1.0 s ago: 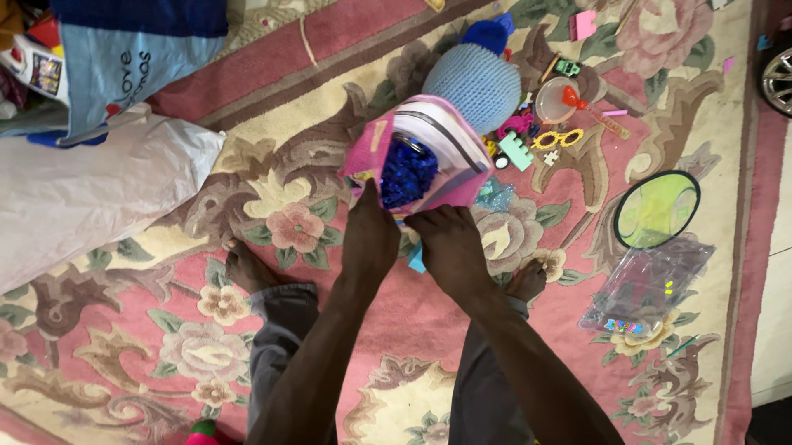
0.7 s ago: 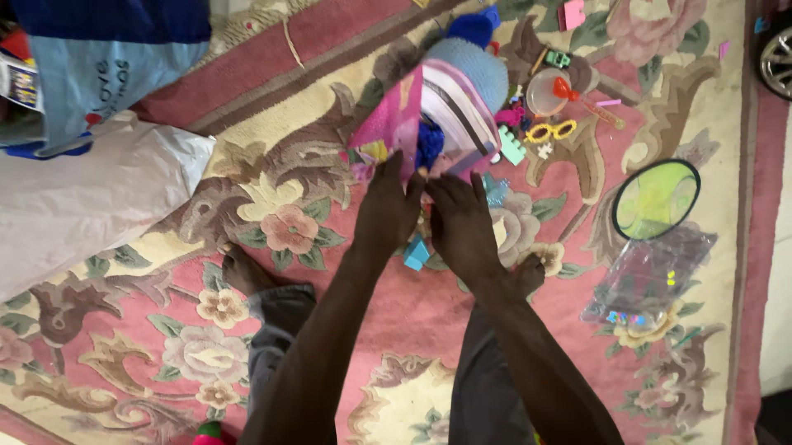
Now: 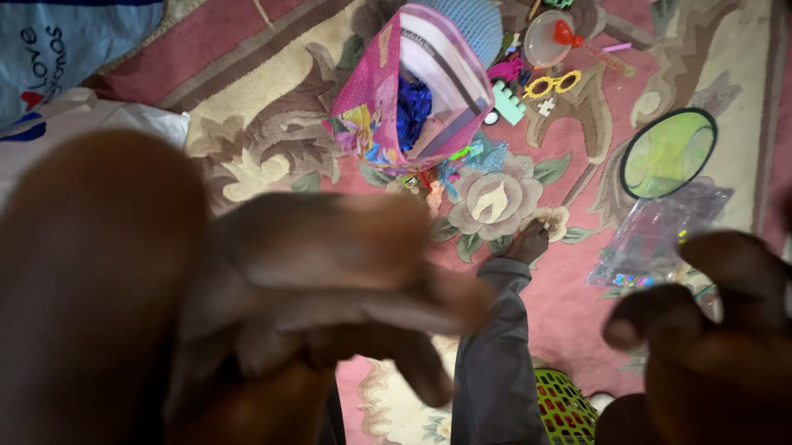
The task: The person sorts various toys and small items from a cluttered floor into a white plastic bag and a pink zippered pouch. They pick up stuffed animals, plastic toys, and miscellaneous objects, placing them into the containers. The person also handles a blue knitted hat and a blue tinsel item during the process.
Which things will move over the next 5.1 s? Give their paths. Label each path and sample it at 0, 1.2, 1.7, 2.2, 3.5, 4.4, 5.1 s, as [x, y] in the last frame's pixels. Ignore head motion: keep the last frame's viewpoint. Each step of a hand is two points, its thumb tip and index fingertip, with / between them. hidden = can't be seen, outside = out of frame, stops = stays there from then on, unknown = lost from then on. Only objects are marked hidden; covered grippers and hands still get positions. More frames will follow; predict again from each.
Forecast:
pink zippered pouch: [411, 93] [411, 93] [411, 93] [411, 93] [291, 124] [269, 140] [260, 135]
left hand: [341, 265]/[327, 192] [399, 337]/[380, 259] [347, 284]/[324, 191] [291, 71]/outside [261, 172]/[262, 166] [217, 171]/[228, 155] [224, 165]/[223, 147]
right hand: [678, 216]/[641, 160] [613, 290]/[623, 204] [617, 282]/[644, 181] [513, 148]/[548, 69] [429, 149]/[440, 132] [391, 170]/[431, 138] [320, 161]/[325, 155]

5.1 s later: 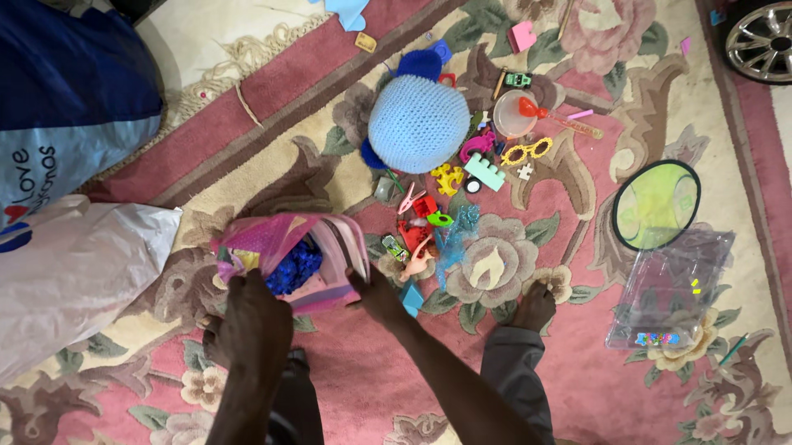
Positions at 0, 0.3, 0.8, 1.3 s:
pink zippered pouch: [295, 258] [298, 243] [296, 242] [248, 272]
blue knitted hat: [418, 121] [418, 121] [408, 114] [332, 217]
left hand: [268, 302]/[264, 283] [310, 282]/[290, 254] [346, 262]/[313, 238] [282, 239]/[299, 226]
right hand: [352, 269]/[352, 259] [393, 259]/[396, 247] [405, 157]/[454, 93] [361, 280]/[399, 220]

